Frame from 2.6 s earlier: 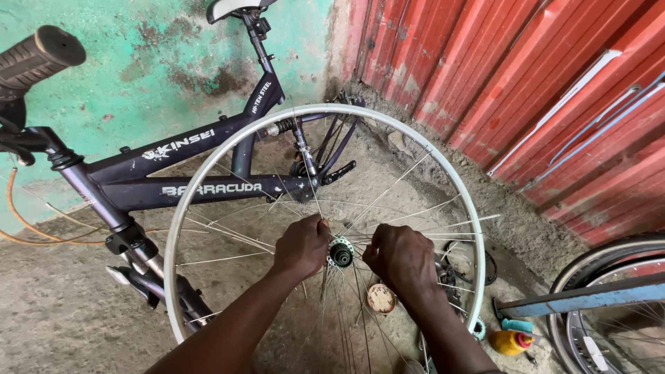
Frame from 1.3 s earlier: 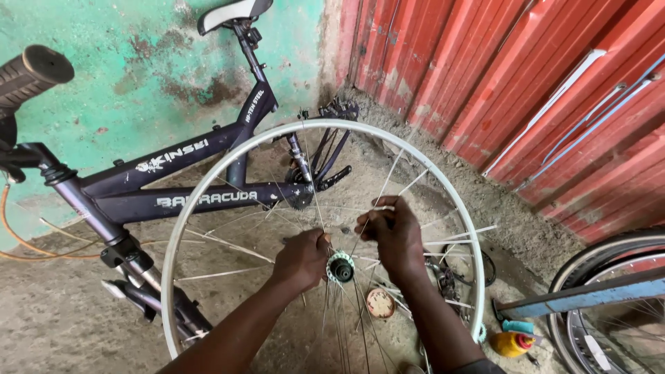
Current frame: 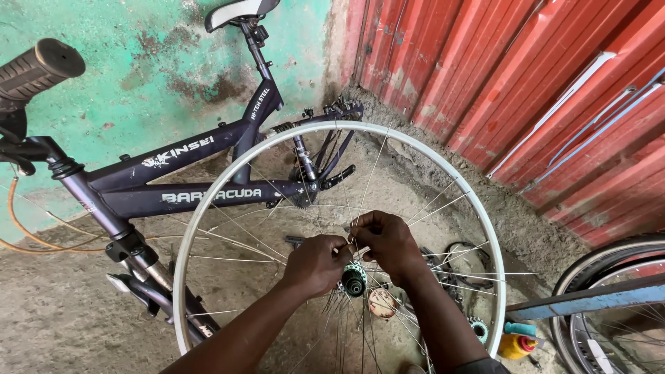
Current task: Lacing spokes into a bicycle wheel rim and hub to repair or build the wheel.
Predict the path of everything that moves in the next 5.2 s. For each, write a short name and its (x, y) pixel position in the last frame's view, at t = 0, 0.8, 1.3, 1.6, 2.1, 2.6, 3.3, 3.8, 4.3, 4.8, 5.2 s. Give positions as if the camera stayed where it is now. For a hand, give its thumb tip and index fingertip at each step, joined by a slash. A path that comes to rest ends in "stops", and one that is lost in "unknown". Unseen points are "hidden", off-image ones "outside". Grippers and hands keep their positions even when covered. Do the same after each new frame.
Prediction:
silver bicycle wheel with hub and spokes: (352, 280) (355, 284) (356, 286) (356, 289) (374, 310) (372, 312) (367, 305) (363, 303) (361, 298) (357, 294) (355, 295)
thin metal spoke: hidden hidden hidden hidden (379, 207) (389, 231) (381, 237) (381, 212) (381, 196) (393, 195) (392, 196)
left hand: (346, 243)/(348, 257) (339, 244)/(344, 255) (358, 246)/(346, 268) (365, 243)/(347, 272) (385, 269)/(364, 294) (385, 268)/(366, 293) (379, 266)/(357, 289) (366, 256)/(354, 282) (367, 257)/(359, 274) (332, 254)/(349, 239) (333, 256)/(350, 246)
right hand: (350, 231)/(355, 230) (352, 233)/(356, 231) (357, 230)/(356, 231) (354, 227)/(358, 224) (385, 161)/(381, 152) (372, 151)/(351, 155) (391, 206)/(397, 222) (374, 233)/(374, 234) (386, 211)/(371, 213) (390, 211)/(375, 219) (390, 210)/(374, 218)

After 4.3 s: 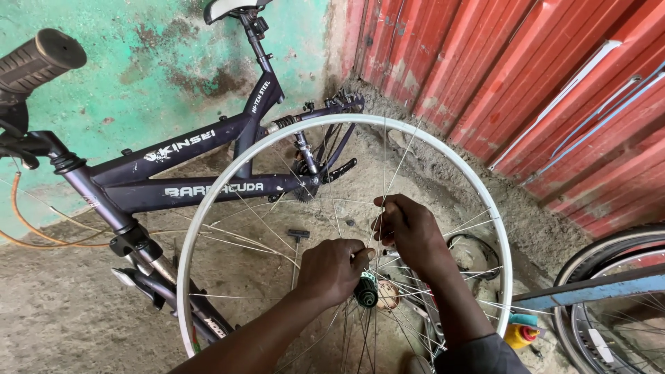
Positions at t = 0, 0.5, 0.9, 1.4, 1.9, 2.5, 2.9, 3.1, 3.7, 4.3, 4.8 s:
silver bicycle wheel with hub and spokes: (366, 291) (361, 286) (359, 288) (362, 291) (363, 287) (363, 283) (372, 285) (376, 287) (380, 260) (367, 255) (357, 262)
thin metal spoke: (384, 189) (397, 187) (396, 189) (394, 188) (396, 186) (388, 185) (382, 189) (372, 195) (384, 197) hidden hidden
left hand: (371, 250)/(362, 267) (336, 248)/(352, 232) (337, 249)/(353, 240) (344, 255)/(359, 243) (352, 255)/(358, 246) (351, 237)/(342, 244) (300, 144)/(295, 120) (308, 160)/(307, 122) (326, 175)/(341, 184) (376, 225)/(381, 230) (367, 218)/(367, 231)
right hand: (390, 204)/(374, 206) (394, 203)/(378, 212) (394, 203)/(378, 211) (395, 204)/(378, 206) (395, 203)/(379, 204) (387, 205)/(372, 209) (374, 210)/(358, 220) (368, 216)/(353, 229) (396, 207)/(377, 227) (389, 215)/(378, 235) (373, 229)/(364, 244)

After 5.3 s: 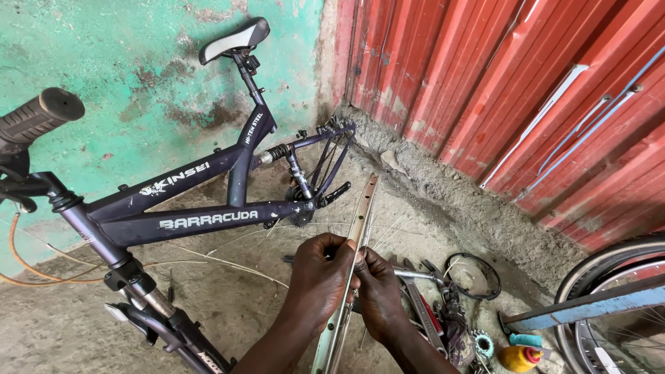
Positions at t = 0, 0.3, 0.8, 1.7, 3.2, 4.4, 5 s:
left hand: (357, 244)/(358, 255) (347, 236)/(348, 262) (348, 238)/(344, 262) (346, 238)/(351, 257) (346, 238)/(351, 257) (351, 238)/(357, 261) (350, 250)/(354, 266)

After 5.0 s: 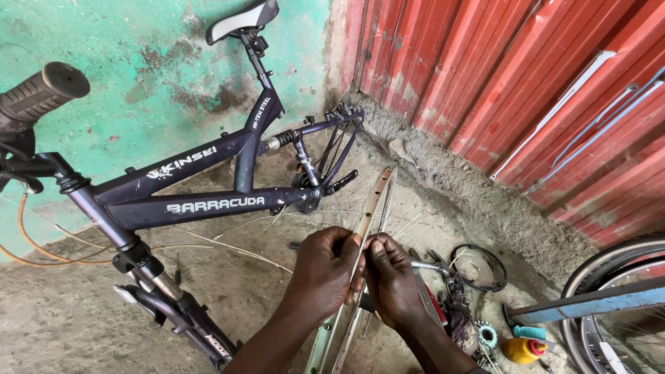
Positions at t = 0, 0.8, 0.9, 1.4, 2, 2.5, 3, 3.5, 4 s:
silver bicycle wheel with hub and spokes: (354, 275) (363, 277) (363, 277) (362, 276) (362, 277) (366, 278) (369, 279) (371, 268) (373, 275)
left hand: (361, 239)/(364, 255) (372, 246)/(372, 267) (373, 246)/(373, 269) (370, 246)/(370, 267) (369, 245)/(369, 267) (374, 248)/(376, 269) (378, 257)/(379, 273) (350, 233)/(371, 274) (360, 244)/(345, 268)
right hand: (371, 244)/(360, 253) (382, 236)/(381, 262) (383, 242)/(383, 263) (382, 232)/(371, 263) (381, 234)/(375, 263) (385, 237)/(370, 258) (383, 232)/(371, 243) (351, 235)/(354, 230) (367, 229)/(349, 201)

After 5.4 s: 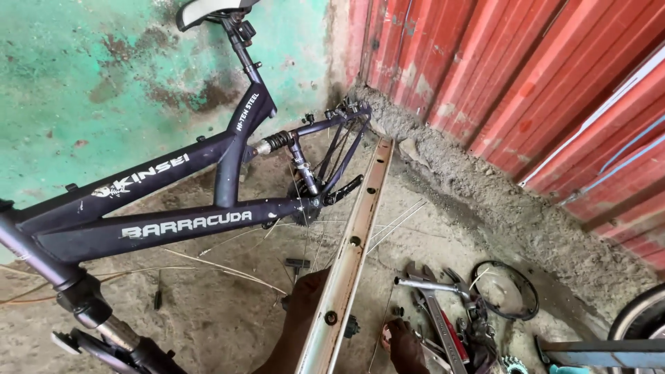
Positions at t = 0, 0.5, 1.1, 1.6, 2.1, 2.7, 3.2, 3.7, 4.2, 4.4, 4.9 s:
silver bicycle wheel with hub and spokes: (344, 275) (336, 276) (335, 273) (329, 288) (323, 306) (335, 284) (351, 292) (334, 356) outside (341, 373) outside
small metal spoke nipple: hidden hidden hidden hidden hidden hidden hidden hidden (374, 287) (377, 297) (368, 307)
left hand: (332, 273)/(326, 297) (329, 286)/(329, 296) (331, 296)/(342, 290) (330, 296)/(333, 311) (327, 287)/(330, 305) (331, 290)/(344, 295) (344, 273)/(329, 304) (318, 272)/(309, 331) (333, 294)/(332, 351) (352, 305)/(363, 321) (359, 314)/(338, 348)
right hand: (392, 341)/(386, 328) (385, 350)/(387, 340) (382, 340)/(393, 332) (410, 335)/(407, 344) (414, 333)/(402, 335) (393, 342)/(392, 346) (410, 333)/(408, 344) (389, 270)/(377, 268) (381, 290)/(374, 280) (381, 300)/(380, 289) (374, 307)/(373, 313)

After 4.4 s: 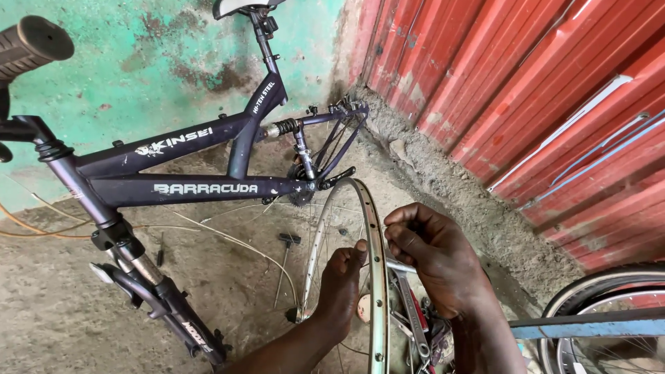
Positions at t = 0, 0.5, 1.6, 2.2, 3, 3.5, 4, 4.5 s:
small metal spoke nipple: (387, 228) (380, 235) (382, 245) stops
left hand: (362, 243)/(365, 261) (367, 249)/(349, 272) (377, 252)/(358, 277) (380, 255)/(360, 279) (376, 252)/(371, 273) (374, 252)/(377, 270) (372, 253)/(350, 278) (372, 252)/(351, 278)
right hand: (389, 229)/(389, 223) (384, 235)/(382, 239) (388, 243)/(385, 245) (386, 248)/(385, 249) (381, 248)/(386, 252) (380, 250)/(386, 251) (385, 254)/(384, 250) (385, 246)/(393, 246)

